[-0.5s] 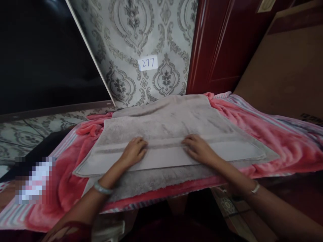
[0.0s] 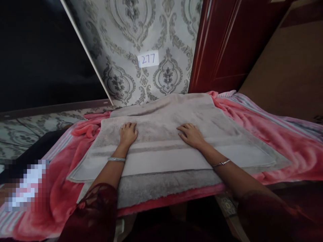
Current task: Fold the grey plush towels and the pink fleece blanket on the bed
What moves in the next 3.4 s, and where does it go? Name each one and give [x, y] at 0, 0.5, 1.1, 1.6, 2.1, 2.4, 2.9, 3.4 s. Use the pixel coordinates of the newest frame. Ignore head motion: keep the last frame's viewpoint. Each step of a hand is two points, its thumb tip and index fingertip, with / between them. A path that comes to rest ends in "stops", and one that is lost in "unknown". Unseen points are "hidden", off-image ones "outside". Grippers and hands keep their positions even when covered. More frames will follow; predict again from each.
left hand: [136, 129]/[135, 123] [139, 130]/[140, 128] [142, 130]/[140, 126] [148, 136]/[150, 129] [143, 132]/[145, 133] [143, 133]/[145, 134] [143, 133]/[145, 131] [143, 133]/[142, 130]

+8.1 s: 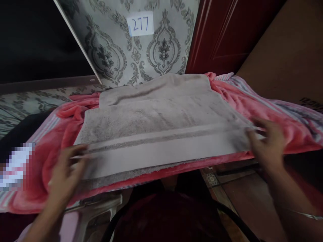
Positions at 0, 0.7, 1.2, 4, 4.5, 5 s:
grey plush towel with a pale band: [159, 130] [155, 133] [152, 134] [156, 128] [157, 128] [160, 128]
left hand: [101, 154]/[104, 142] [134, 111]/[131, 105] [131, 103]/[130, 105] [112, 102]/[110, 105] [113, 102]/[110, 106] [114, 100]/[111, 104]
right hand: [229, 131]/[229, 121] [172, 107]/[171, 101] [162, 99]/[161, 101] [206, 90]/[208, 95] [206, 91]/[207, 96] [199, 94]/[201, 90]

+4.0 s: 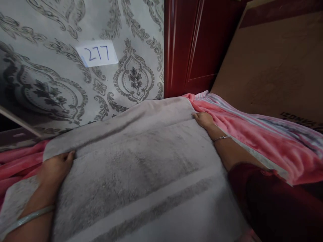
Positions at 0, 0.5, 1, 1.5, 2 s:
grey plush towel with a pale band: [144, 176] [145, 177] [149, 178] [149, 185] [149, 185]
left hand: [73, 153]/[70, 157] [74, 153]/[70, 157] [74, 153]/[71, 156] [143, 184]/[142, 162] [58, 239]/[63, 206]
right hand: [193, 114]/[195, 118] [193, 114]/[194, 118] [187, 122]/[188, 115] [158, 175]/[151, 157] [212, 163]/[208, 148]

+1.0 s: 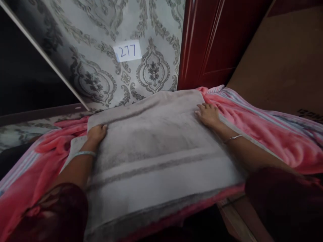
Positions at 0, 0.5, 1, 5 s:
left hand: [106, 126]/[103, 128] [153, 152]/[153, 138] [101, 170]/[102, 155] [148, 144]/[148, 132]
right hand: [195, 111]/[197, 106] [165, 147]/[161, 135] [211, 145]/[211, 135] [198, 140]/[198, 130]

